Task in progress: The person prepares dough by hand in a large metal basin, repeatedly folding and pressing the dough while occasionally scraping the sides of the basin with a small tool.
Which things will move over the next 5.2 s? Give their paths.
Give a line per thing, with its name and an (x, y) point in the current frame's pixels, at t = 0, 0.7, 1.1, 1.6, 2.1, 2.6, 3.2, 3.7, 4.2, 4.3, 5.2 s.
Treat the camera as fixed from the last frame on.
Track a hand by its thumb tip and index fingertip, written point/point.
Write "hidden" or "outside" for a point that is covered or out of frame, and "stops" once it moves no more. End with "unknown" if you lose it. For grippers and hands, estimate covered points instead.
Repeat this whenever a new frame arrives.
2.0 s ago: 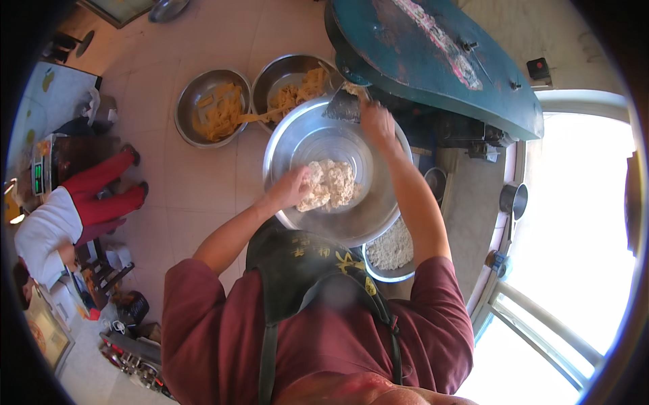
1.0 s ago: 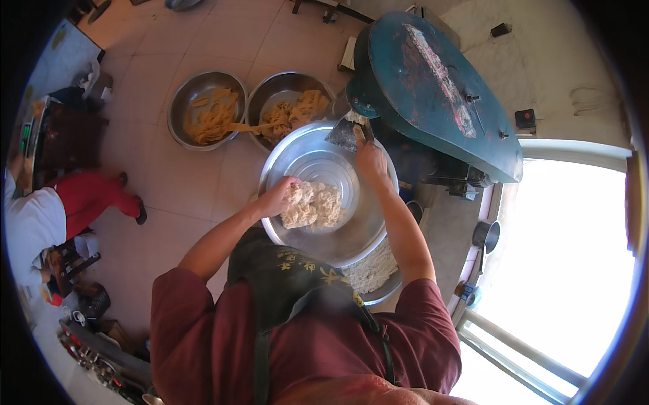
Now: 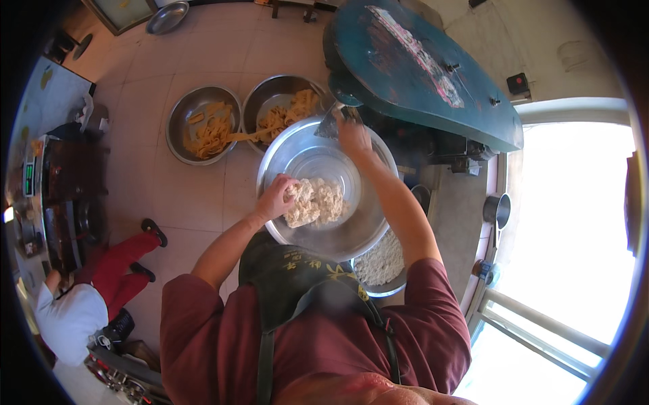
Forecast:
short wooden stick: (339, 116) (356, 134) (356, 172) (355, 154) (344, 123) (344, 115) (339, 118) (339, 116) (346, 110) (348, 111) (354, 115)
left hand: (292, 196)/(297, 183) (314, 193)/(319, 172) (305, 194)/(313, 182) (290, 191)/(295, 178) (283, 192)/(287, 182) (283, 190)/(290, 185) (298, 183)/(306, 174) (281, 193)/(291, 173) (296, 191)/(297, 171) (295, 194)/(296, 175) (305, 206)/(307, 187)
right hand: (344, 127)/(338, 112) (360, 142)/(364, 150) (360, 181)/(364, 185) (358, 162)/(364, 166) (349, 131)/(350, 139) (346, 119)/(350, 124) (341, 125)/(347, 129) (336, 123)/(343, 124) (349, 114)/(351, 108) (347, 117)/(351, 111) (359, 127)/(352, 110)

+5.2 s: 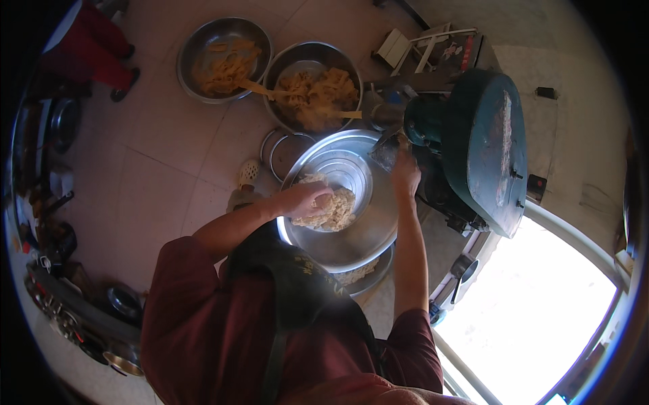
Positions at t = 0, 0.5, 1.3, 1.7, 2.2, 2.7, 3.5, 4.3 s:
short wooden stick: (404, 144) (393, 148) (403, 156) (387, 205) (362, 223) (359, 221) (395, 148) (399, 148)
lump of pale dough: (308, 208) (309, 201) (318, 208) (307, 192) (314, 195) (315, 195) (331, 195) (326, 193)
left hand: (321, 212)/(331, 194) (325, 213)/(328, 191) (389, 154)/(394, 137) (302, 208)/(313, 198) (314, 175)/(320, 155) (304, 179)/(312, 162) (323, 176)/(336, 161) (310, 179)/(320, 176)
right hand: (402, 157)/(404, 139) (391, 162)/(392, 154) (404, 164)/(400, 171) (387, 216)/(385, 217) (360, 233)/(362, 232) (358, 232)/(361, 230) (392, 159)/(390, 159) (397, 154)/(395, 157)

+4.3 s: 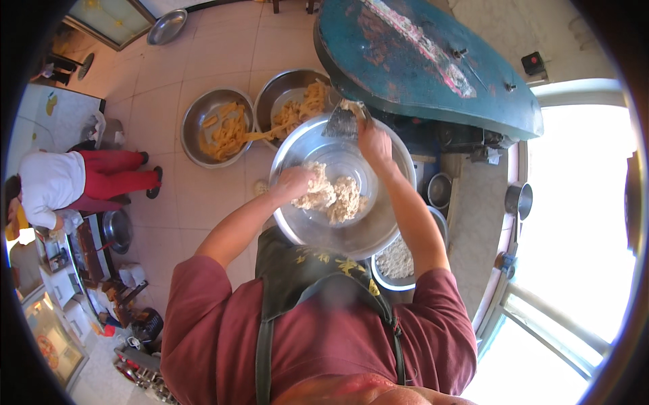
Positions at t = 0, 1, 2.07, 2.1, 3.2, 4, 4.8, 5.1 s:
short wooden stick: (359, 114) (358, 123) (354, 109) (358, 110) (377, 148) (373, 164) (353, 119) (356, 116)
left hand: (305, 184)/(314, 177) (325, 192)/(328, 168) (327, 185)/(327, 172) (327, 186)/(327, 173) (338, 172)/(342, 154) (308, 179)/(316, 167) (312, 184)/(311, 168) (305, 189)/(309, 172)
right hand: (358, 121)/(363, 125) (359, 119)/(366, 118) (360, 125)/(356, 108) (360, 124)/(357, 107) (382, 163)/(384, 166) (377, 175)/(380, 177) (360, 130)/(353, 120) (359, 129)/(355, 115)

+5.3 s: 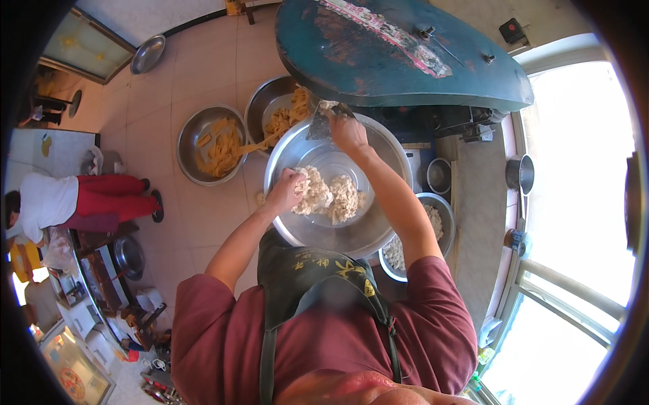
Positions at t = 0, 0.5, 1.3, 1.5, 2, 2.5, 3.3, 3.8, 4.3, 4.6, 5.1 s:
short wooden stick: (331, 114) (336, 116) (333, 110) (324, 118) (328, 109) (346, 124) (361, 211) (337, 223) (337, 159) (337, 118) (329, 110)
lump of pale dough: (310, 191) (309, 190) (309, 191) (310, 190) (309, 190) (312, 190) (307, 191) (296, 183) (296, 179) (294, 181) (298, 184)
left hand: (301, 193)/(304, 179) (296, 194)/(303, 179) (292, 190)/(300, 169) (299, 184)/(299, 164) (299, 190)/(295, 174) (322, 130)/(324, 111) (300, 195)/(308, 180) (295, 192)/(299, 178) (300, 194)/(302, 192) (292, 195)/(297, 193) (294, 201)/(304, 185)
right hand: (332, 119)/(338, 122) (340, 124)/(335, 109) (336, 115)/(327, 101) (331, 118)/(321, 102) (332, 125)/(323, 108) (353, 134)/(358, 138) (362, 226)/(368, 221) (342, 234)/(343, 229) (330, 124)/(329, 128) (337, 135)/(335, 138) (331, 128)/(330, 129)

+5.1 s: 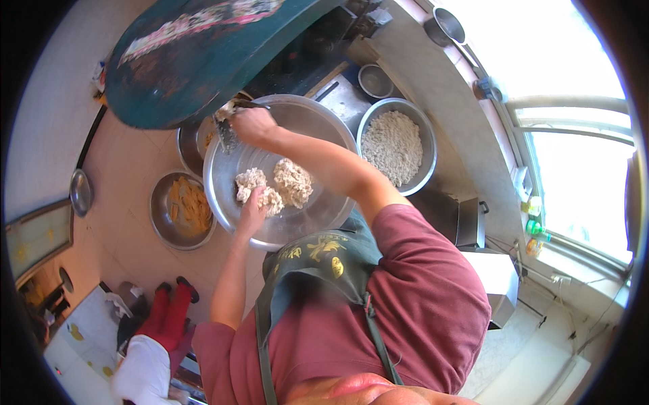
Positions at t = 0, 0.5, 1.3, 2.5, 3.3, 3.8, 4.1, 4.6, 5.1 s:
short wooden stick: (229, 114) (234, 120) (228, 116) (236, 103) (240, 122) (234, 103) (235, 111) (239, 108) (254, 117)
left hand: (266, 206)/(264, 187) (266, 209)/(256, 189) (257, 203)/(254, 190) (265, 199)/(262, 181) (269, 201)/(265, 183) (268, 198)/(265, 182) (265, 198)/(261, 182) (253, 157)/(235, 140) (281, 194)/(277, 180)
right hand: (243, 127)/(244, 128) (251, 124)/(232, 116) (235, 123)/(242, 123) (243, 106)/(235, 97) (248, 121)/(232, 116) (242, 105)/(234, 97) (236, 116)/(236, 109) (245, 114)/(257, 109) (268, 123)/(276, 119)

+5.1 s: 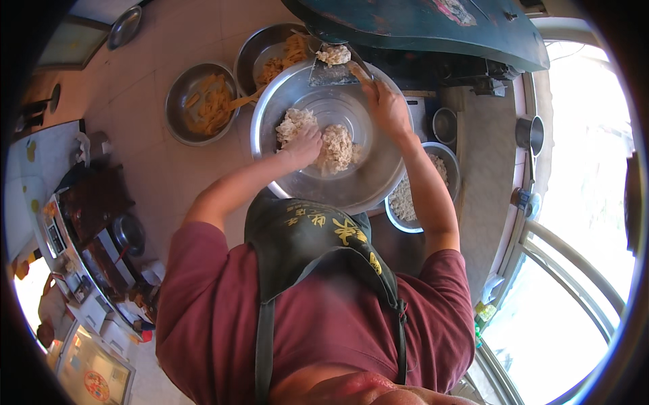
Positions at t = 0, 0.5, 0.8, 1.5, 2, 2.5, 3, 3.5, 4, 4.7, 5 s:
short wooden stick: (359, 73) (369, 107) (372, 130) (354, 146) (334, 56) (347, 64) (344, 55) (342, 64) (347, 54) (343, 54) (342, 52)
lump of pale dough: (336, 148) (338, 147) (336, 151) (335, 158) (336, 160) (329, 160) stops
left hand: (315, 151)/(320, 136) (328, 159)/(326, 146) (340, 138)/(343, 128) (329, 157)/(331, 137) (331, 159)/(340, 146) (311, 159)/(317, 154) (312, 132)/(305, 123) (305, 131)/(301, 124) (302, 140)/(309, 134) (290, 144)/(292, 144) (307, 129)/(306, 121)
right hand: (367, 87)/(374, 89) (376, 124)/(379, 122) (379, 145)/(381, 145) (363, 155)/(367, 156) (343, 63)/(352, 67) (352, 73)/(362, 77) (349, 61)/(357, 62) (342, 71)/(352, 71) (348, 59)/(354, 53) (350, 57)/(345, 48) (345, 51)/(345, 38)

